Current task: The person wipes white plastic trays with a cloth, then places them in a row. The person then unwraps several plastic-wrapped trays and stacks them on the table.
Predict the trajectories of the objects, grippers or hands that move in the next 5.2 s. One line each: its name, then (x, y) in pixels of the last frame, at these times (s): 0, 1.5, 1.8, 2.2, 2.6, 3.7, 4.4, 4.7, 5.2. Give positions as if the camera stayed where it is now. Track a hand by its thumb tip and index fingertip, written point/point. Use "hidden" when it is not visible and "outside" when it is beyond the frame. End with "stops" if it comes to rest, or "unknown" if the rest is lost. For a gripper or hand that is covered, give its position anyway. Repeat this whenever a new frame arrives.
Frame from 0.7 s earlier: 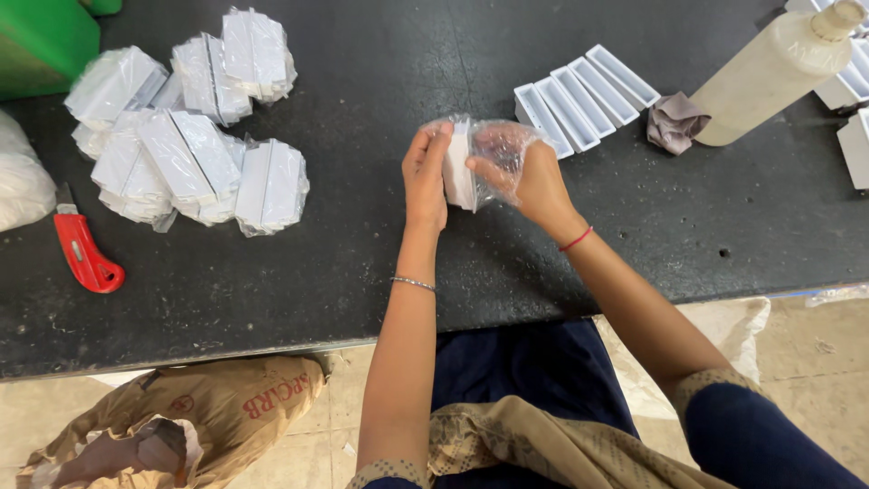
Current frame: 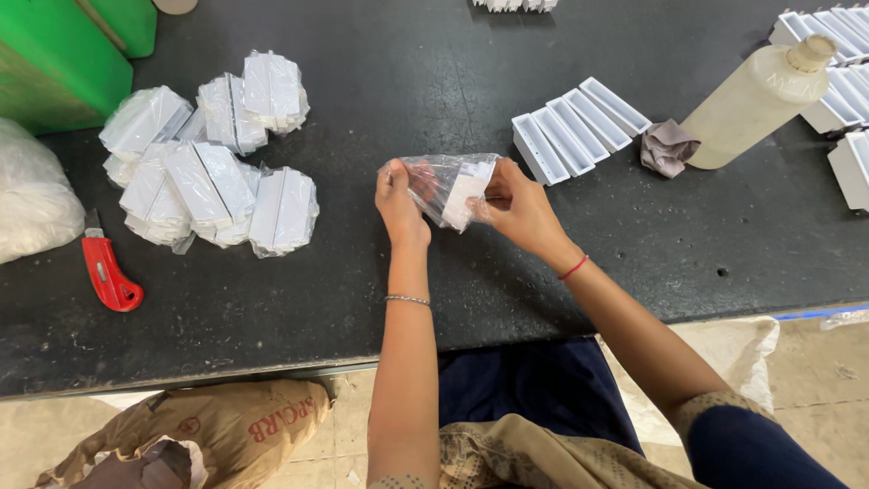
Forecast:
white plastic tray: (466, 196) (514, 155) stops
clear plastic wrapper: (437, 183) (458, 199) (524, 185) (677, 231) (791, 367) hidden hidden hidden hidden
left hand: (396, 162)/(407, 164) (415, 155)/(415, 159) (504, 206)/(501, 201) (513, 224)/(522, 205) (496, 206)/(499, 198) (500, 197)/(504, 190) (505, 187)/(509, 181) (385, 170)/(356, 149) (337, 209)/(294, 180)
right hand: (473, 201)/(481, 172) (492, 203)/(481, 156) (540, 200)/(538, 166) (693, 251)/(699, 226) (814, 356)/(823, 358) (814, 239)/(815, 232) (648, 209)/(643, 204) (641, 212)/(637, 204) (649, 213)/(645, 196)

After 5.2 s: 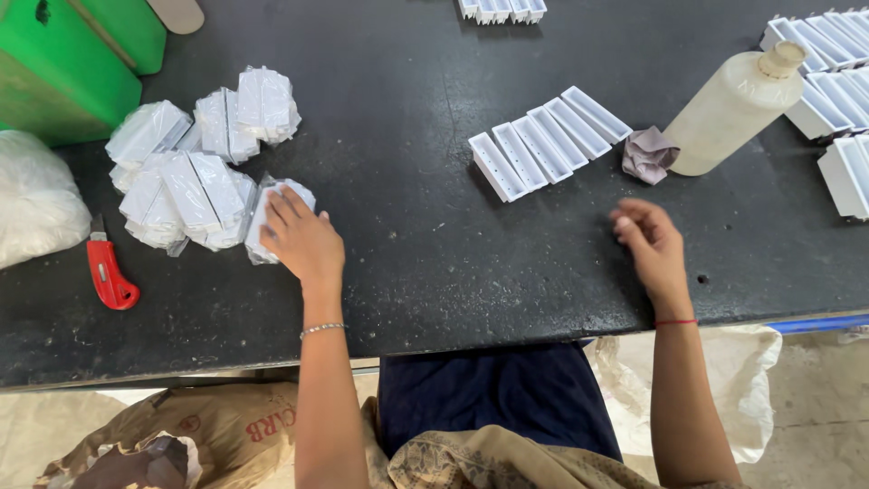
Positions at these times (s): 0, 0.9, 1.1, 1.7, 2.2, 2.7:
plastic-wrapped pack of white trays: (277, 220) (380, 244) (383, 243) (392, 233) (427, 196) (418, 194)
left hand: (326, 215)/(283, 188) (404, 266)/(412, 225) (409, 267)/(421, 240) (407, 265)/(404, 213) (422, 194)/(431, 169) (426, 192)/(433, 173)
right hand: (629, 218)/(627, 202) (570, 242)/(559, 247) (561, 245)/(552, 250) (554, 247)/(546, 251) (482, 185)/(478, 183) (446, 178)/(438, 166)

